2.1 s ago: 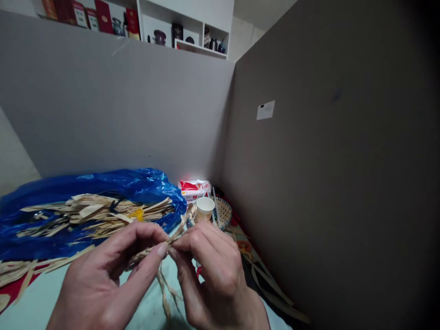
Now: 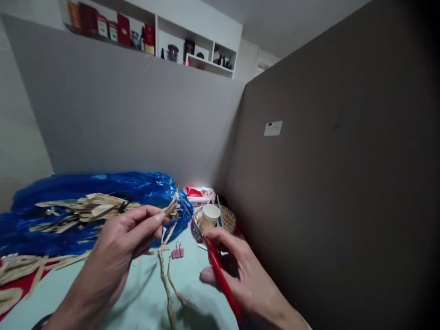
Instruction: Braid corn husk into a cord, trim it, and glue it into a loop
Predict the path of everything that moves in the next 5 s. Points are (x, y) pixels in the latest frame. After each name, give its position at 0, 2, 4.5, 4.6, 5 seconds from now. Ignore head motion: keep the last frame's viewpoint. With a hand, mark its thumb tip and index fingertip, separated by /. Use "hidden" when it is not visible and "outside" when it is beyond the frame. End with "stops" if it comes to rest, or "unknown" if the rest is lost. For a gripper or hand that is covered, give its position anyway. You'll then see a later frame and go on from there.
braided corn husk cord: (166, 284) hidden outside outside outside
red-handled scissors: (214, 261) (216, 265) (205, 275) stops
right hand: (199, 274)/(201, 248) (213, 265)/(218, 268) unknown

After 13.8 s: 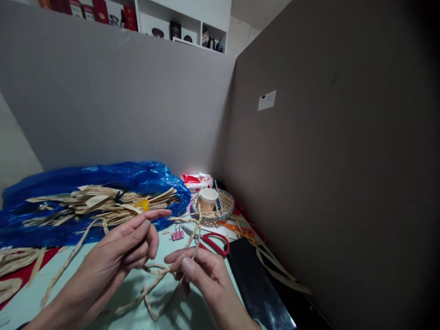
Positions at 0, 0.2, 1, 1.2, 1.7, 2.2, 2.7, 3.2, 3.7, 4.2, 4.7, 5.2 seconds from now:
braided corn husk cord: (150, 288) (155, 281) (169, 244) (165, 242) (165, 238) (164, 239) (165, 240) (173, 250) (120, 270) (121, 268) (127, 269) (133, 273)
left hand: (156, 218)/(165, 214) (160, 221)/(169, 216) (180, 244)/(187, 243) (177, 237)/(177, 248) (170, 229)/(174, 235) (179, 234)/(174, 239) (181, 234)/(174, 241) (182, 250)/(179, 250) (181, 282)/(175, 307) (172, 286)/(172, 289) (172, 299)/(176, 312) (180, 300)/(176, 327)
right hand: (181, 255)/(170, 269) (190, 244)/(185, 256) (206, 233)/(195, 255) (197, 247)/(194, 271) (190, 254)/(186, 276) (185, 260)/(178, 278) (189, 254)/(183, 266) (196, 240)/(196, 243) (172, 276)/(171, 286) (170, 274)/(167, 271) (160, 292)/(166, 293) (168, 281)/(174, 291)

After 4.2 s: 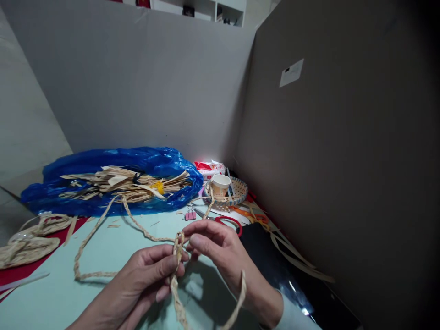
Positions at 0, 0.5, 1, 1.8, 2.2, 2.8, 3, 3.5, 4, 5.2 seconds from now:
braided corn husk cord: (141, 229) (146, 231) (151, 235) (140, 232) (146, 233) (143, 235) (144, 235) stops
left hand: (188, 251)/(187, 256) (188, 262)/(191, 276) (195, 266)/(190, 291) (153, 232)/(152, 241) (162, 235)/(156, 246) (171, 245)/(168, 253) (176, 251)/(175, 258) (183, 261)/(188, 260) (181, 265)/(190, 269) (164, 276)/(174, 259)
right hand: (186, 238)/(182, 237) (177, 252)/(182, 257) (184, 244)/(189, 256) (158, 292)/(147, 292) (176, 256)/(163, 265) (177, 251)/(180, 262) (186, 237)/(189, 248) (185, 244)/(187, 247) (187, 244)/(186, 242) (180, 249)/(190, 247)

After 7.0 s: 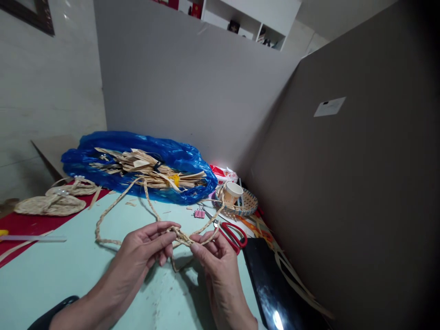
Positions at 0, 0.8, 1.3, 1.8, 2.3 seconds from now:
left hand: (181, 229)/(180, 227) (182, 229)/(185, 221) (183, 235)/(187, 227) (184, 240)/(188, 233) (182, 234)/(185, 227)
right hand: (192, 244)/(202, 242) (185, 251)/(192, 252) (196, 241)/(193, 242) (175, 260)/(177, 269) (178, 261)/(173, 270)

